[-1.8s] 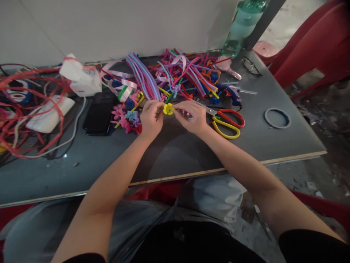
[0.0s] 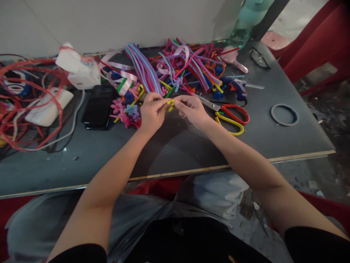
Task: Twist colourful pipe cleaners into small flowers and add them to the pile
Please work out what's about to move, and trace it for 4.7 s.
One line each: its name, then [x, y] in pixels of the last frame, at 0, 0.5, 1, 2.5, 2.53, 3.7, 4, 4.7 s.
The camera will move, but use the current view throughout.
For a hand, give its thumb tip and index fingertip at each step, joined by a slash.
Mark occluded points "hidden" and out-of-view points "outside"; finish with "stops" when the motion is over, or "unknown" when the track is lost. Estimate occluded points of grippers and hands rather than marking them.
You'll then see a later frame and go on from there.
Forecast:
left hand: [169, 101]/[171, 102] [171, 101]/[171, 99] [169, 100]/[169, 97] [166, 99]/[168, 98] [166, 100]/[168, 99] [169, 106]/[171, 105] [170, 107]/[174, 107] [176, 104]/[173, 108]
right hand: [172, 98]/[169, 108] [174, 103]/[169, 102] [172, 102]/[170, 103] [175, 95]/[174, 96] [174, 97]/[173, 97] [175, 106]/[171, 108] [174, 108]/[175, 111] [173, 104]/[172, 107]

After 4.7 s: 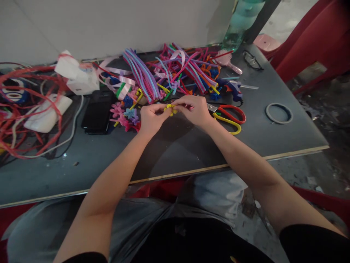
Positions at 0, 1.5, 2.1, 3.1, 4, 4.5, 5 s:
yellow pipe cleaner flower: [171, 110] [167, 105] [168, 106] [171, 107] [166, 101] stops
left hand: [174, 107]/[172, 110] [167, 103]/[167, 101] [167, 105]/[167, 105] [170, 105]/[169, 106] [167, 99]/[164, 104] stops
right hand: [172, 107]/[170, 109] [171, 101]/[174, 106] [173, 102]/[171, 98] [168, 103]/[172, 105] [165, 104]/[167, 102] [170, 104]/[167, 106] [169, 103]/[169, 109]

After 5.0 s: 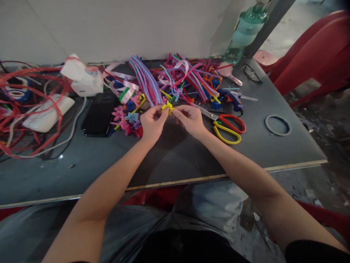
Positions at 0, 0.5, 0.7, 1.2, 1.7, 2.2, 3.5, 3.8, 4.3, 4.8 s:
yellow pipe cleaner flower: [168, 108] [168, 111] [169, 111] [169, 110] [170, 114] [171, 114] [171, 115] [171, 107] [168, 112] [168, 109]
left hand: [170, 106]/[167, 109] [170, 111]/[169, 112] [169, 110]/[169, 111] [170, 109]/[169, 110] [172, 109]/[171, 113] [174, 110]/[169, 116] [172, 109]/[170, 107] [170, 107]/[169, 104] [173, 111]/[172, 109] [169, 111]/[169, 115]
right hand: [172, 109]/[170, 115] [172, 110]/[172, 111] [172, 109]/[172, 114] [169, 111]/[172, 115] [172, 109]/[172, 108] [173, 114]/[169, 113] [174, 110]/[175, 116] [175, 103]/[177, 112] [175, 112]/[170, 113] [172, 113]/[170, 114]

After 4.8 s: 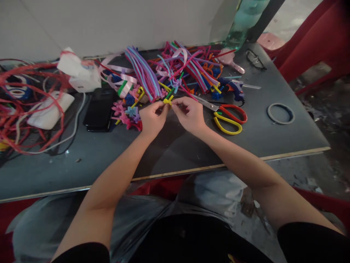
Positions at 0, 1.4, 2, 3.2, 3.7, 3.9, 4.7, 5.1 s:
yellow pipe cleaner flower: [167, 102] [172, 109] stops
left hand: [169, 104]/[168, 108] [175, 106]/[172, 112] [171, 103]/[169, 109] [167, 108]/[170, 105] [173, 107]/[173, 109] [174, 107]/[169, 106] [169, 106]/[170, 104] [174, 108]/[170, 108]

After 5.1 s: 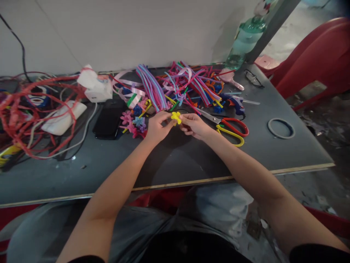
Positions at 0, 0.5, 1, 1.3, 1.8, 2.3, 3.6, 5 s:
yellow pipe cleaner flower: [176, 118] [175, 114] [177, 115] [177, 113] [181, 111] [180, 112] [177, 123] [177, 116]
left hand: [180, 119]/[175, 119] [176, 117]/[174, 117] [175, 119]/[177, 118] [173, 116]/[174, 118] [177, 114]/[176, 114] [172, 114]/[174, 108] [180, 120]/[176, 119] [174, 117]/[173, 109]
right hand: [172, 114]/[178, 122] [180, 110]/[179, 111] [178, 117]/[174, 116] [174, 116]/[173, 115] [177, 111]/[178, 113] [177, 114]/[179, 117] [175, 124]/[179, 129] [172, 121]/[176, 124]

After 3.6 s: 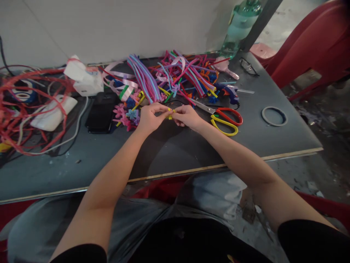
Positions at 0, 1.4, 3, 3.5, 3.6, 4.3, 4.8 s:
yellow pipe cleaner flower: [171, 115] [171, 107] [168, 103] [172, 103] [170, 103] stops
left hand: [174, 111]/[170, 111] [167, 108]/[166, 100] [167, 112]/[168, 110] [167, 104]/[167, 101] [171, 105]/[169, 103] [169, 107]/[167, 114] [168, 107]/[167, 113]
right hand: [170, 116]/[174, 120] [165, 111]/[170, 115] [162, 117]/[153, 110] [173, 100]/[173, 107] [172, 103]/[173, 109] [169, 112]/[169, 115] [170, 108]/[172, 110]

